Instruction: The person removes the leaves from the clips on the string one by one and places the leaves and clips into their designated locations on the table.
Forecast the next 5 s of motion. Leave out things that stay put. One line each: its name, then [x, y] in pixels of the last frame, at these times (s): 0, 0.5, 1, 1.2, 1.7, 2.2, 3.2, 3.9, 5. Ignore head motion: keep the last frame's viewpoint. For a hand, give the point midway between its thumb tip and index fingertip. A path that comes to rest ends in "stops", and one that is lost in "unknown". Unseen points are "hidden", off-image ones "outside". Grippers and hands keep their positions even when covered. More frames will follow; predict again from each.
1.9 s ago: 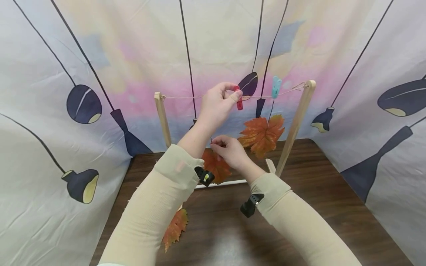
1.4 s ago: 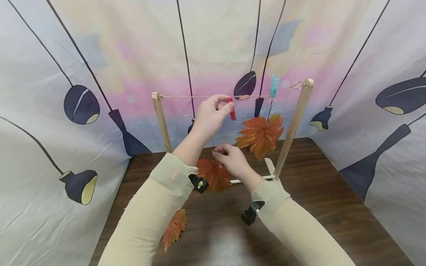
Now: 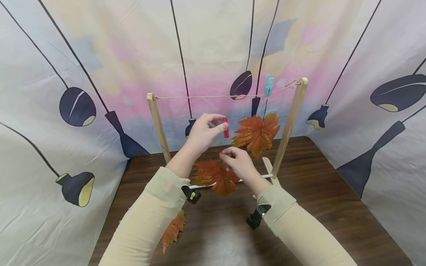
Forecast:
red clothespin: [226, 127] [224, 132] [222, 135] [221, 137] [221, 141] [223, 142] [223, 142] [225, 143] [220, 140]
left hand: [223, 122] [221, 126] [218, 130] [217, 133] [217, 136] [219, 139] [219, 139] [220, 141] [216, 140]
right hand: [215, 155] [216, 155] [216, 155] [216, 155] [216, 155] [217, 156] [217, 157] [218, 159] [220, 147]

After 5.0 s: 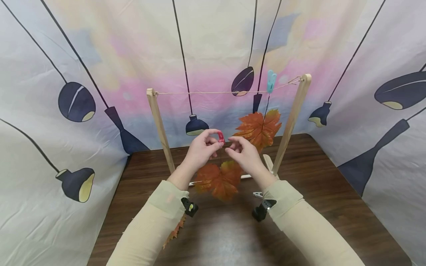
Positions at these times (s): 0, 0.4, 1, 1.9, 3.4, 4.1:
red clothespin: [221, 137] [221, 138] [228, 139] [245, 142] [264, 150] [268, 155]
red-orange maple leaf: [220, 180] [223, 189] [221, 193] [208, 188] [160, 192] [146, 196]
left hand: [217, 137] [217, 139] [215, 141] [203, 144] [140, 149] [125, 154]
right hand: [221, 144] [217, 141] [224, 142] [241, 147] [259, 154] [263, 160]

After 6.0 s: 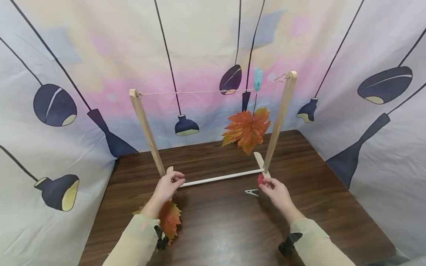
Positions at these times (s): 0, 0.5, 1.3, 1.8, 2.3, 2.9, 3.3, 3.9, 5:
red clothespin: [260, 180] [261, 192] [260, 197] [258, 199] [254, 199] [258, 202] stops
left hand: [179, 179] [182, 180] [183, 183] [185, 187] [183, 189] [182, 189] [181, 189] [182, 188] [185, 171]
right hand: [256, 185] [256, 197] [255, 202] [253, 204] [248, 203] [253, 204] [256, 204] [261, 202] [269, 178]

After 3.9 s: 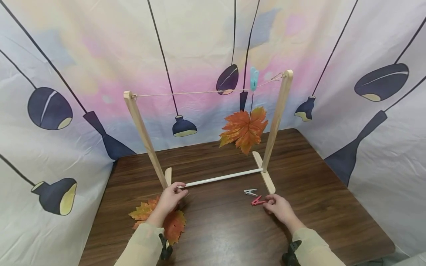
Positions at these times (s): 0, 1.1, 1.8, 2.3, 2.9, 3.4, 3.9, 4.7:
left hand: [181, 189] [183, 172] [185, 161] [186, 155] [188, 148] [191, 143] [197, 137] [208, 122]
right hand: [260, 202] [267, 178] [267, 163] [265, 154] [265, 141] [263, 129] [261, 119] [263, 97]

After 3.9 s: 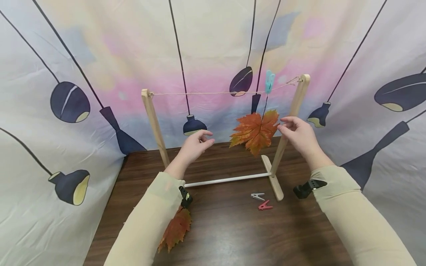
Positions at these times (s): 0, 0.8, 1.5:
left hand: [209, 137] [221, 123] [231, 115]
right hand: [274, 123] [278, 101] [277, 83]

